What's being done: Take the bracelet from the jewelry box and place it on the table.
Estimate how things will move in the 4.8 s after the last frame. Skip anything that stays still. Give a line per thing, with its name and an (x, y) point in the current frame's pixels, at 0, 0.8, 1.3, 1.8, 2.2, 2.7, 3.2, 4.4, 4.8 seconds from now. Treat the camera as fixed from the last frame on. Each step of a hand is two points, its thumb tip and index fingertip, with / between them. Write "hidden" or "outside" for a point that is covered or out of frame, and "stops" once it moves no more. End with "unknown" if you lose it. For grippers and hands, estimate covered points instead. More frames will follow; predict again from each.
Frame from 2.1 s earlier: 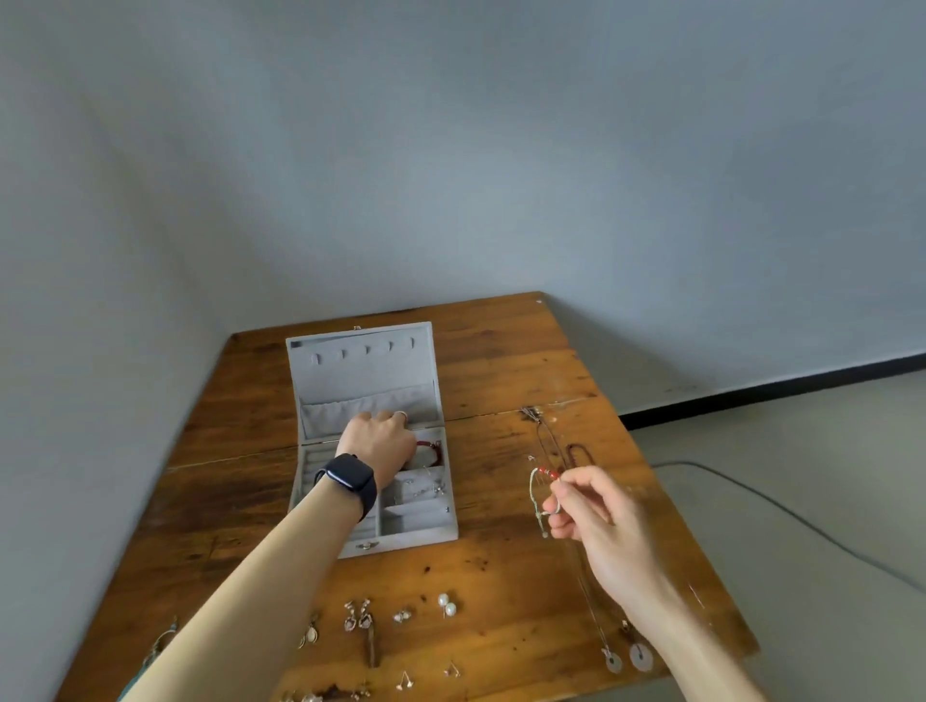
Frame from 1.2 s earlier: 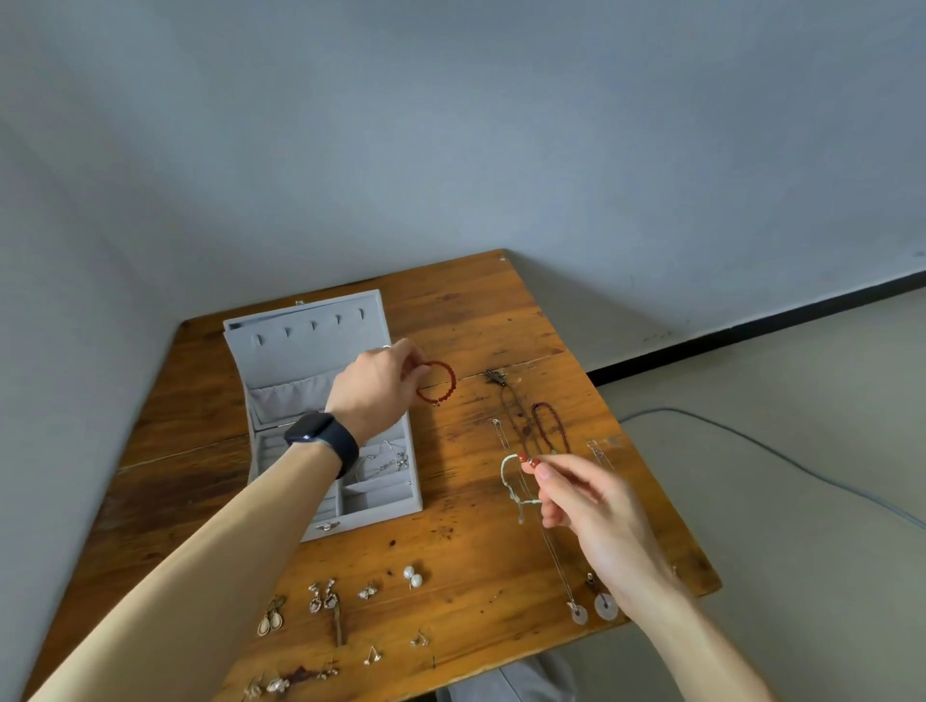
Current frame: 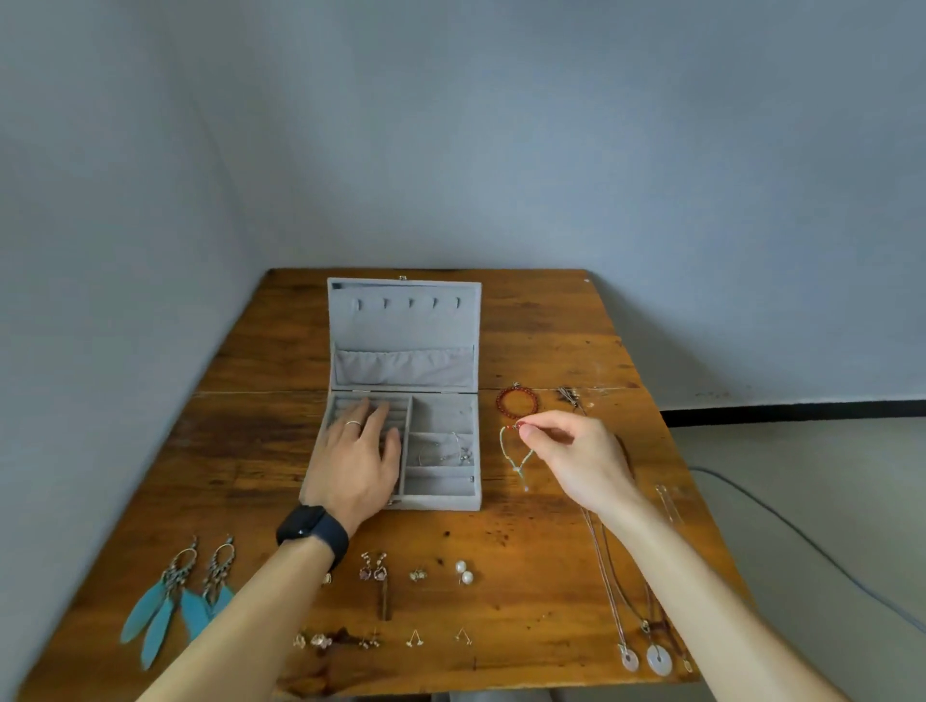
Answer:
thin silver bangle bracelet: (451, 450) (451, 450) (451, 450) (457, 431) (523, 507) (581, 556) (504, 517) (540, 529) (540, 529)
fine chain bracelet: hidden hidden hidden hidden hidden hidden hidden (496, 556) (540, 664)
left hand: (390, 429)/(381, 400) (394, 427)/(383, 395) (391, 428)/(381, 393) (403, 431)/(392, 400) (423, 438)/(421, 429) (424, 438)/(425, 428) (362, 446)/(366, 452) (503, 529)/(501, 535) (519, 664)/(521, 672)
right hand: (524, 424)/(516, 422) (536, 426)/(535, 423) (451, 428)/(459, 410) (472, 419)/(466, 424) (542, 492)/(534, 496) (595, 545)/(593, 542) (524, 495)/(521, 505) (489, 573)/(478, 529) (565, 667)/(555, 670)

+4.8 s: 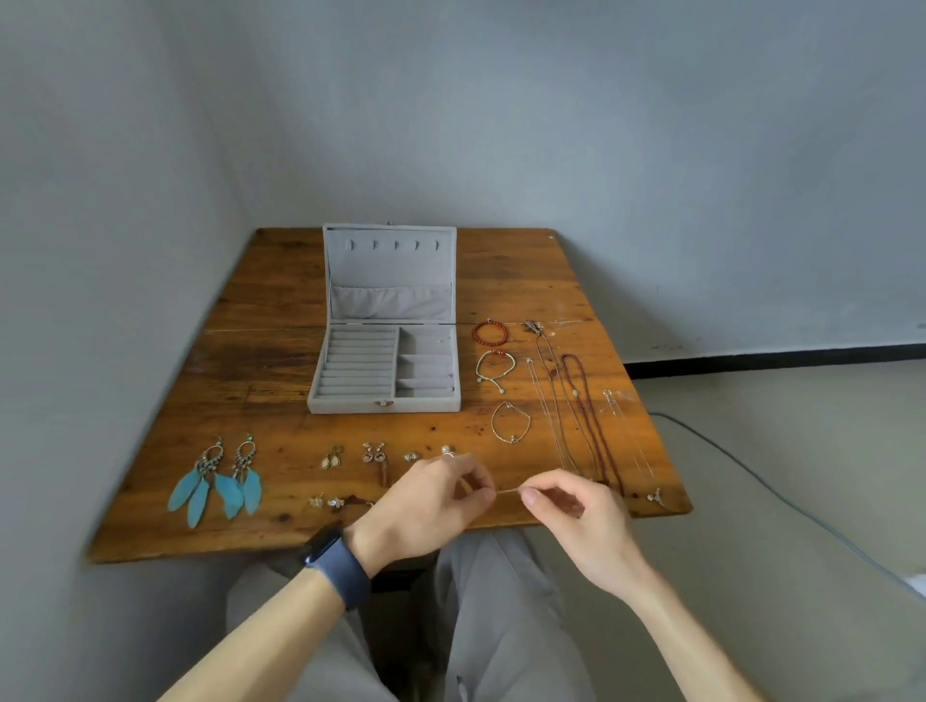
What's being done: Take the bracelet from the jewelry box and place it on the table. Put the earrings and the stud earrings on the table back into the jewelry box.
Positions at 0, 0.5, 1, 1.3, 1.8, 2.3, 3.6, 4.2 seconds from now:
fine chain bracelet: (508, 492) (522, 501) (525, 476) (526, 470) (522, 469) (516, 472) hidden hidden
left hand: (492, 491)/(494, 496) (505, 483)/(498, 483) (500, 452)/(493, 457) (499, 444)/(492, 444) (493, 442)/(488, 437) (493, 442)/(488, 441) (177, 441)/(178, 426) (205, 423)/(208, 421)
right hand: (527, 495)/(519, 496) (543, 497)/(537, 487) (544, 465)/(543, 455) (543, 457)/(542, 448) (542, 454)/(537, 448) (541, 456)/(534, 452) (235, 432)/(241, 414) (235, 425)/(230, 431)

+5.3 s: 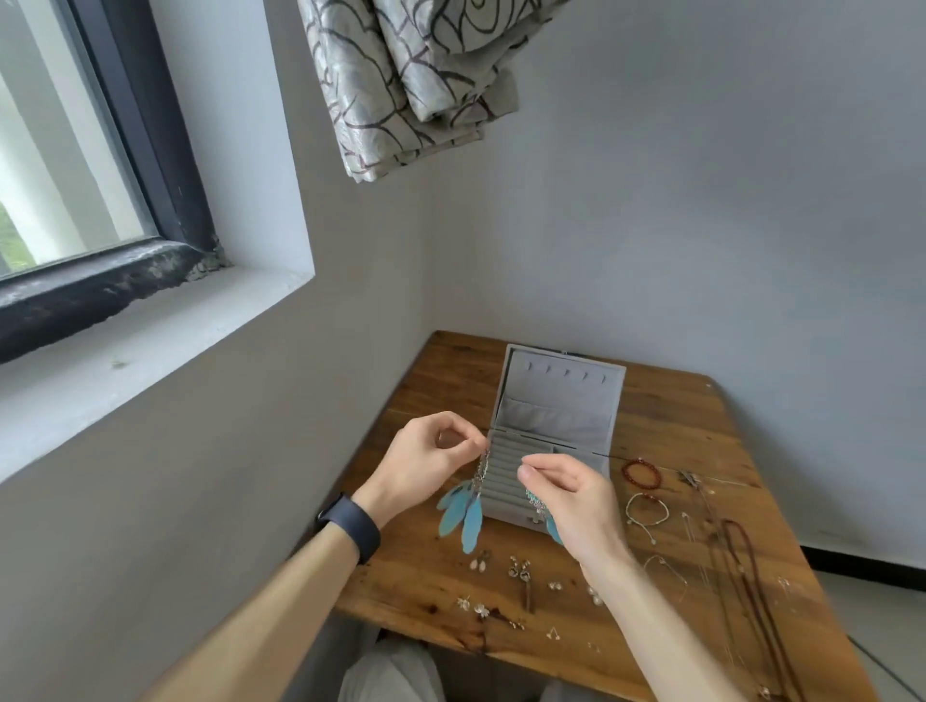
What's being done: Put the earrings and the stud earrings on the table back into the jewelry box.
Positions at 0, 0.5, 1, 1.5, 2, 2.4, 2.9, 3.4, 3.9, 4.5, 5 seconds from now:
turquoise feather earring: (466, 505) (553, 503) (526, 501) (505, 453) (518, 421) (509, 423) (507, 424) (510, 424) (514, 435) (512, 433) (522, 435)
turquoise feather earring: (544, 514) (605, 545) (592, 522) (564, 454) (547, 412) (543, 405) (537, 397) (532, 389) (542, 390) (525, 386) (531, 375)
left hand: (483, 436)/(481, 445) (567, 462)/(568, 458) (543, 444)/(546, 446) (525, 409)/(528, 412) (520, 387)/(497, 370) (513, 388)/(499, 374) (506, 389)/(497, 376) (511, 395)/(501, 378) (513, 406)/(519, 399) (513, 407)/(520, 393) (532, 387)/(532, 382)
right hand: (521, 467)/(520, 459) (572, 480)/(573, 475) (558, 468)/(551, 465) (531, 419)/(526, 425) (533, 367)/(525, 373) (531, 363)/(521, 374) (527, 372)/(519, 383) (538, 393)/(535, 394) (551, 395)/(553, 394) (535, 416)/(520, 402) (526, 399)/(520, 398)

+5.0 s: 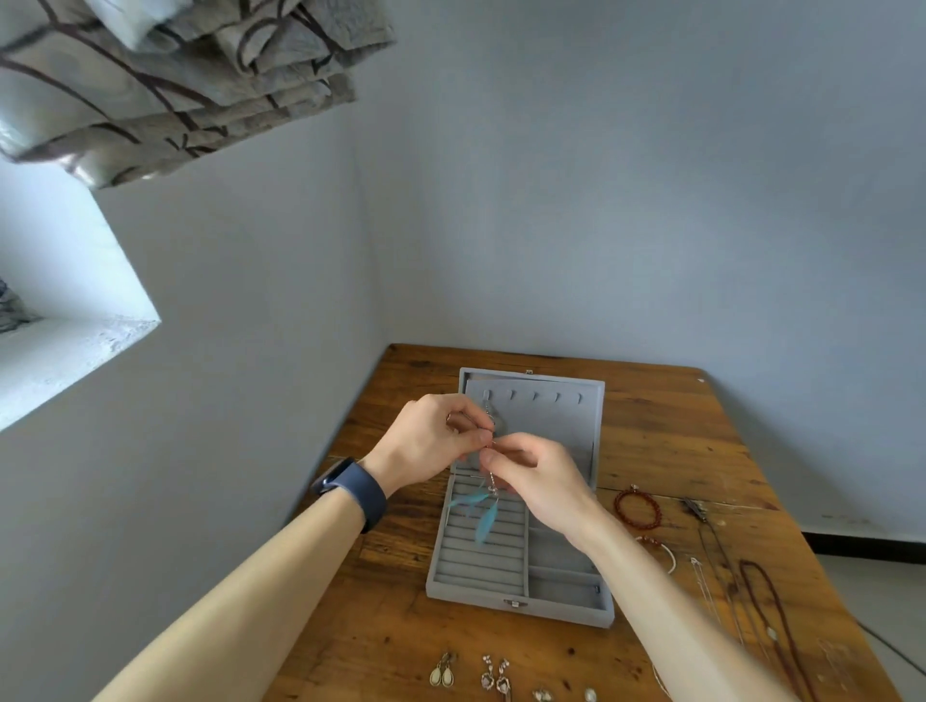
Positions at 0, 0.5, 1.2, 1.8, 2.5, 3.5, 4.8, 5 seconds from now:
turquoise feather earring: (482, 505) (517, 506) (494, 436) (489, 449) (512, 418) (484, 423) stops
left hand: (491, 432)/(491, 426) (497, 443)/(494, 431) (468, 416)/(446, 373) (466, 413)/(446, 376) (466, 443)/(471, 437) (481, 424)/(449, 385) (455, 461)/(443, 431) (429, 557)/(430, 525)
right hand: (485, 449)/(478, 446) (498, 451)/(493, 454) (495, 386)/(487, 396) (486, 405)/(487, 413) (516, 420)/(517, 409) (538, 466)/(531, 447) (576, 547)/(571, 515) (527, 600)/(522, 564)

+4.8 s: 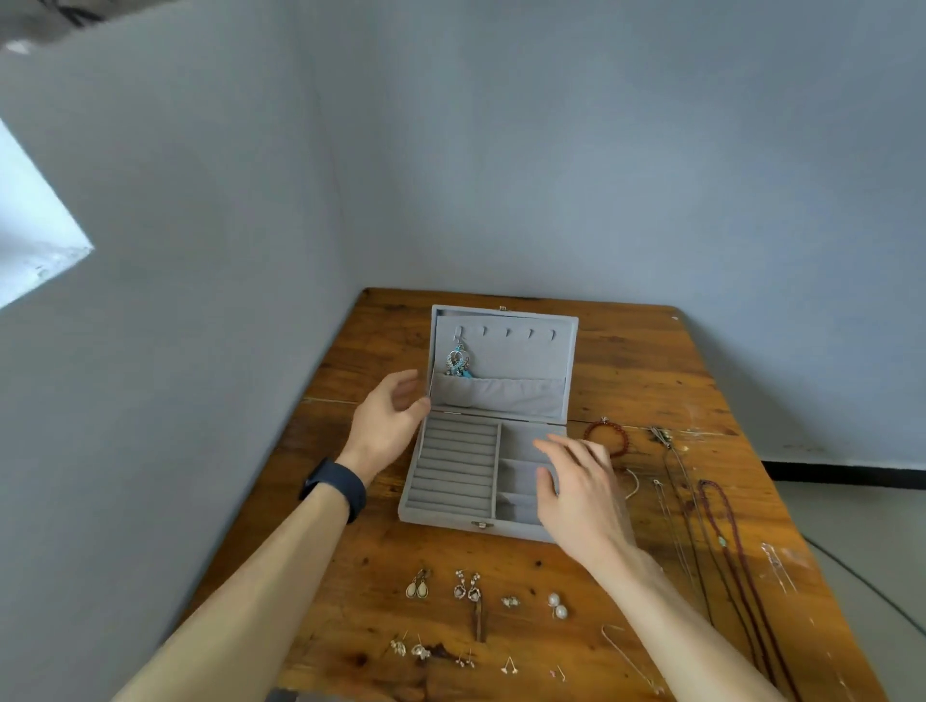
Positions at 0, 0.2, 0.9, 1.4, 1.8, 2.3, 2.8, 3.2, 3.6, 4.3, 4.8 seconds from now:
pale teardrop earring: (422, 586) (422, 586) (422, 588) (481, 522) (480, 487) (489, 447) stops
pale teardrop earring: (411, 588) (411, 588) hidden hidden (410, 507) hidden hidden hidden (479, 447) (478, 443) (481, 439)
left hand: (426, 396)/(415, 369) (402, 486)/(402, 457) (412, 568)/(418, 552) (407, 545)/(411, 540) (404, 492)/(407, 489) (401, 492)/(405, 491) (414, 483)/(417, 481) (440, 442)/(442, 439) (482, 433)/(482, 432) (485, 425)/(483, 427) (478, 421)/(482, 423)
right hand: (544, 473)/(540, 445) (494, 520)/(490, 488) (420, 575)/(420, 558) (485, 517)/(478, 511) (488, 474)/(481, 470) (494, 431)/(487, 434) (496, 424)/(488, 418) (512, 422)/(501, 426) (548, 478)/(551, 454) (551, 484)/(547, 460) (548, 480)/(546, 461)

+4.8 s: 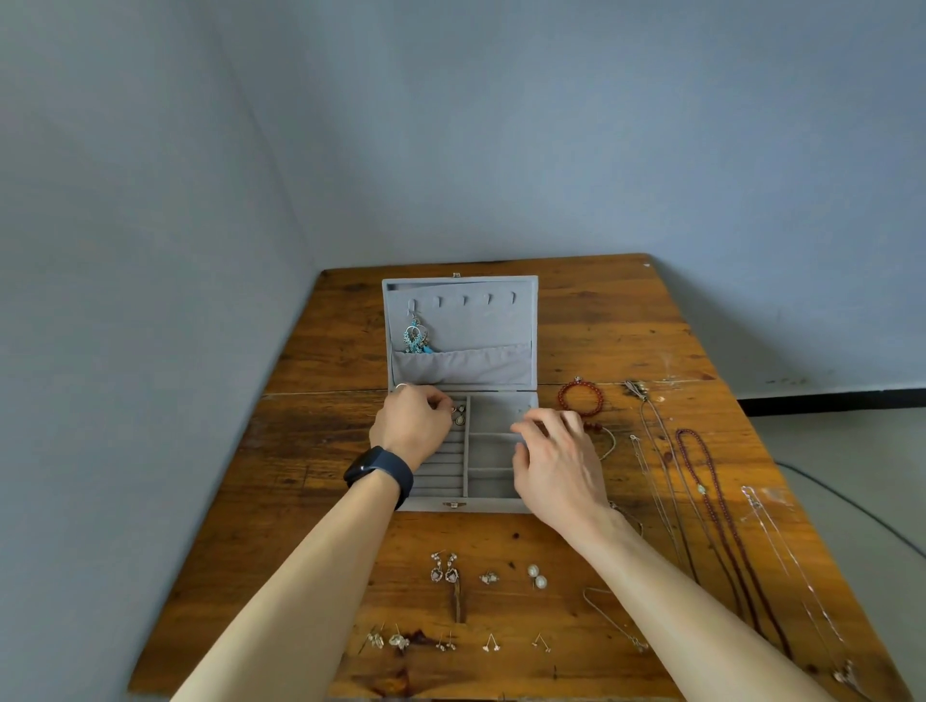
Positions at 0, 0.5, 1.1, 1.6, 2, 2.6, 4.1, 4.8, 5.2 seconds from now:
silver round drop earring: (451, 570) (451, 570) (451, 570) (451, 570) (451, 570) hidden (419, 431) (417, 419) (417, 415)
silver round drop earring: (435, 570) (435, 570) (435, 570) (435, 570) (435, 570) hidden (346, 480) (351, 475) (365, 456)
left hand: (444, 396)/(449, 398) (436, 403)/(444, 395) (436, 408)/(445, 404) (425, 425)/(435, 400) (400, 535)/(410, 512) (424, 541)/(428, 535) (338, 467)/(340, 455) (340, 460)/(346, 451) (360, 439)/(369, 429)
right hand: (522, 448)/(520, 428) (523, 448)/(518, 427) (523, 448)/(518, 427) (514, 448)/(511, 426) (469, 553)/(466, 529) (443, 549)/(450, 536) (422, 419)/(415, 417) (419, 398)/(413, 399) (416, 396)/(413, 393)

